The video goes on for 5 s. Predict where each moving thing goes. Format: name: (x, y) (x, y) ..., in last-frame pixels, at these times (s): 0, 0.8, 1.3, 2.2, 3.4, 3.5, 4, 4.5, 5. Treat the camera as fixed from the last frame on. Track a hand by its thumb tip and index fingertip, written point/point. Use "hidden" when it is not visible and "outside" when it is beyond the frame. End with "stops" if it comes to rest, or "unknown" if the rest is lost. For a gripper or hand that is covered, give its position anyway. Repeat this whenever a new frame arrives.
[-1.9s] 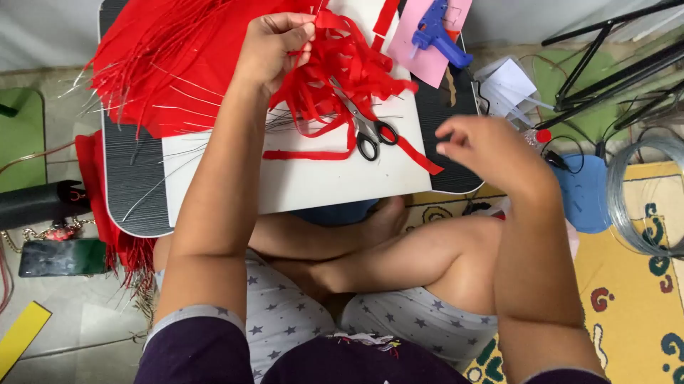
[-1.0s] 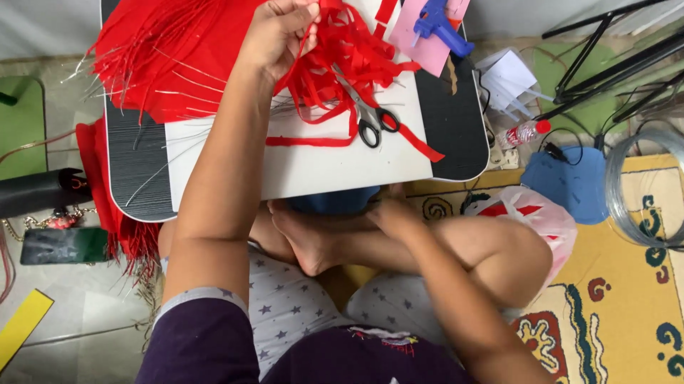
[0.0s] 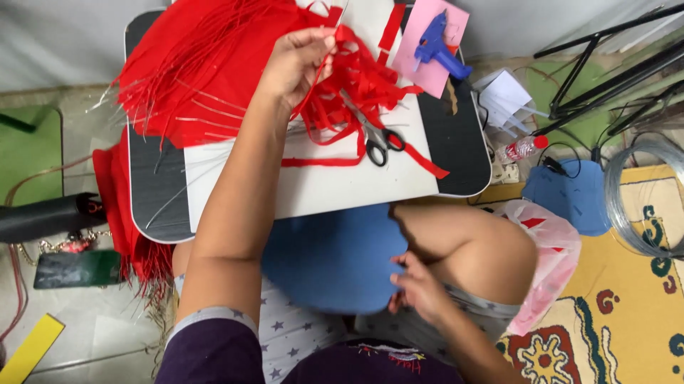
thin wire wrapped in red fabric strip: (332, 39) (334, 36) (343, 44) (355, 65) (326, 40) (323, 41) stops
blue scalloped foam sheet: (333, 259) (337, 291) (331, 265) stops
blue hot glue gun: (435, 45) (435, 45) (435, 45) (435, 45) (485, 3) (451, 8) (386, 58) stops
left hand: (330, 42)/(337, 33) (329, 42)/(336, 34) (343, 48)/(344, 43) (351, 71)/(353, 63) (320, 48)/(327, 39) (317, 48)/(324, 41) (313, 46)/(320, 39) (315, 50)/(320, 41) (318, 50)/(323, 42)
right hand: (394, 278)/(390, 265) (414, 308)/(406, 290) (433, 143)/(434, 137) (356, 71)/(358, 62) (452, 26)/(454, 16) (423, 35)/(412, 24) (375, 78)/(379, 68) (371, 80)/(383, 71) (367, 74)/(377, 57)

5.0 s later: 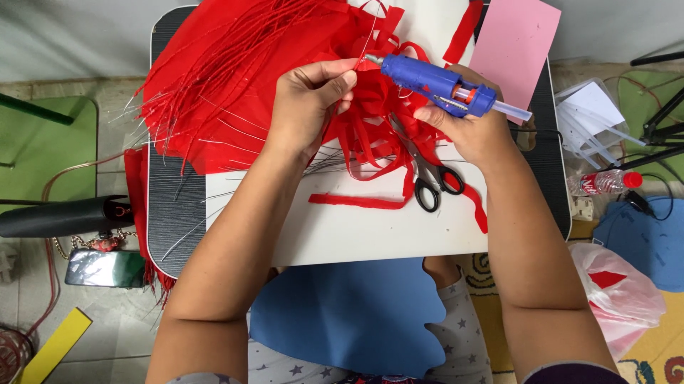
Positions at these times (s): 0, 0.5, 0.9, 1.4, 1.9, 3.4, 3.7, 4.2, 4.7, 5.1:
blue hot glue gun: (437, 86) (444, 82) (432, 94) (441, 84) (432, 95) (442, 85) (448, 77) (443, 80) (499, 51) (548, 56)
right hand: (414, 113)/(431, 86) (417, 108)/(436, 86) (407, 123)/(431, 104) (414, 112)/(433, 91) (408, 124)/(427, 105) (414, 111)/(438, 102) (422, 102)/(443, 94) (421, 100)/(453, 90) (483, 70)/(526, 57) (539, 39)/(533, 37)

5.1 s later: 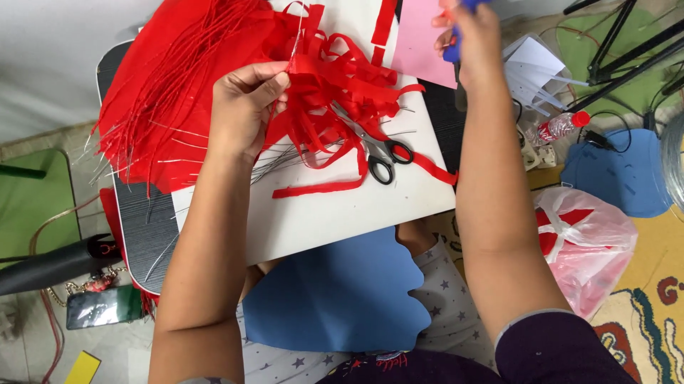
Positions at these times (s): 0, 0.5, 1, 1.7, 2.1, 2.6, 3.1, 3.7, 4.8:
thin wire wrapped in red fabric strip: (290, 67) (292, 72) (295, 71) (305, 80) (309, 86) (318, 99) (317, 105) (321, 100) (325, 95)
blue hot glue gun: (460, 19) (444, 15) (426, 23) (396, 34) stops
left hand: (283, 78)/(286, 66) (287, 81)/(292, 68) (289, 81)/(291, 69) (301, 90)/(305, 79) (301, 97)/(303, 84) (303, 108)/(310, 101) (299, 116)/(306, 110) (304, 116)/(313, 101) (304, 109)/(305, 98)
right hand: (449, 6)/(448, 6) (452, 43)/(459, 6) (427, 48)/(454, 23) (333, 87)/(334, 71) (326, 75)/(334, 85) (324, 93)/(333, 88) (326, 100)/(332, 98) (336, 104)/(338, 100) (349, 84)/(359, 83)

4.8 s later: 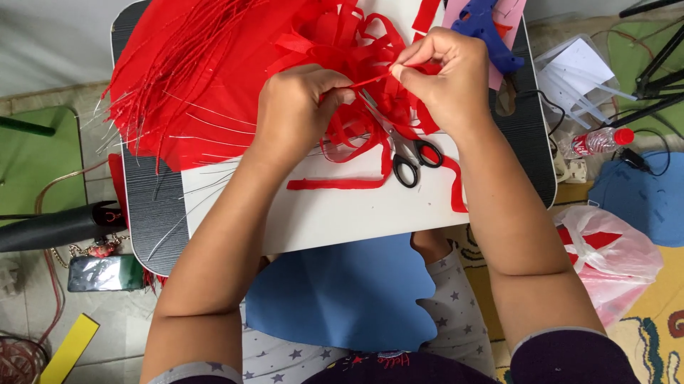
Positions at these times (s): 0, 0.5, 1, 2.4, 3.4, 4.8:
thin wire wrapped in red fabric strip: (369, 81) (356, 97) (377, 67) (365, 96) (366, 90) (361, 99)
left hand: (345, 95)/(347, 83) (329, 79)/(346, 110) (316, 89)/(327, 75) (353, 100)/(356, 90) (342, 95)/(352, 85) (345, 98)/(349, 98)
right hand: (396, 71)/(409, 72) (377, 76)/(394, 94) (436, 53)/(450, 50) (374, 97)/(391, 91) (383, 82)/(389, 80) (368, 94)/(378, 98)

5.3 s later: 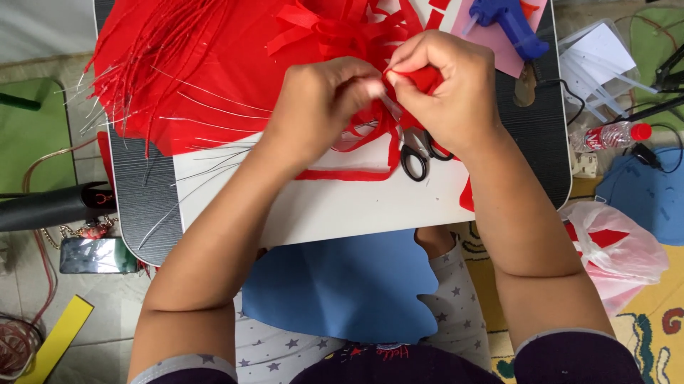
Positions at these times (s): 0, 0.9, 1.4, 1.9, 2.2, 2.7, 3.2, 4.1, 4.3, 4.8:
thin wire wrapped in red fabric strip: (384, 75) (371, 82) (383, 75) (383, 75) (384, 75) (384, 77) (385, 75) (334, 47) (334, 36) (359, 82)
left hand: (380, 90)/(374, 79) (355, 92)/(366, 89) (359, 81)/(370, 68) (365, 81)/(367, 64) (375, 90)/(374, 84) (370, 87)/(367, 84) (377, 82)/(375, 51) (350, 58)/(367, 58) (347, 48)/(362, 53) (354, 74)/(385, 76)
right hand: (395, 80)/(402, 74) (382, 74)/(393, 83) (397, 78)/(403, 75) (393, 79)/(396, 54) (395, 69)/(397, 75) (393, 72)/(405, 76) (398, 70)/(399, 78) (387, 66)/(392, 72) (387, 80)/(385, 71) (366, 138)/(354, 137)

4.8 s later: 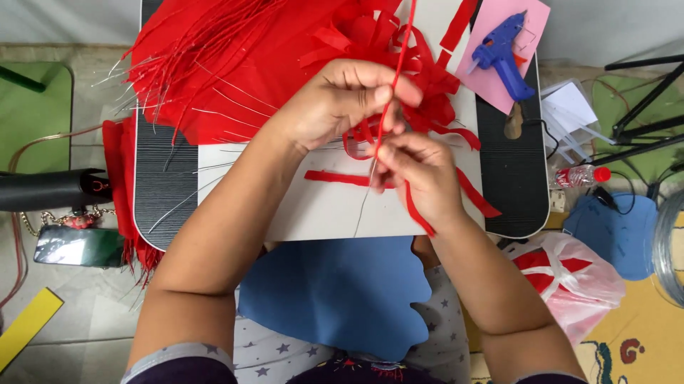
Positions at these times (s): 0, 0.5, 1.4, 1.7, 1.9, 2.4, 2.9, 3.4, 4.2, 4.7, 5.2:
thin wire wrapped in red fabric strip: (389, 101) (385, 101) (392, 107) (398, 109) (343, 106) (339, 104) (333, 120) (412, 116) (407, 120) (422, 105) (451, 154)
left hand: (390, 93)/(413, 98) (388, 94)/(383, 92) (398, 115)/(400, 108) (393, 134)/(401, 120) (334, 20)/(363, 29) (316, 22)/(339, 32) (311, 19)/(326, 39) (403, 101)/(408, 103) (403, 144)/(406, 140) (381, 121)/(417, 96) (400, 170)/(408, 170)
right hand: (386, 149)/(374, 148) (360, 153)/(360, 163) (384, 148)/(385, 151) (385, 150)/(386, 153) (353, 168)/(358, 173) (351, 169)/(356, 172) (347, 190)/(352, 193) (399, 167)/(405, 174) (404, 155)/(398, 160) (433, 161)/(439, 162) (522, 124)/(521, 144)

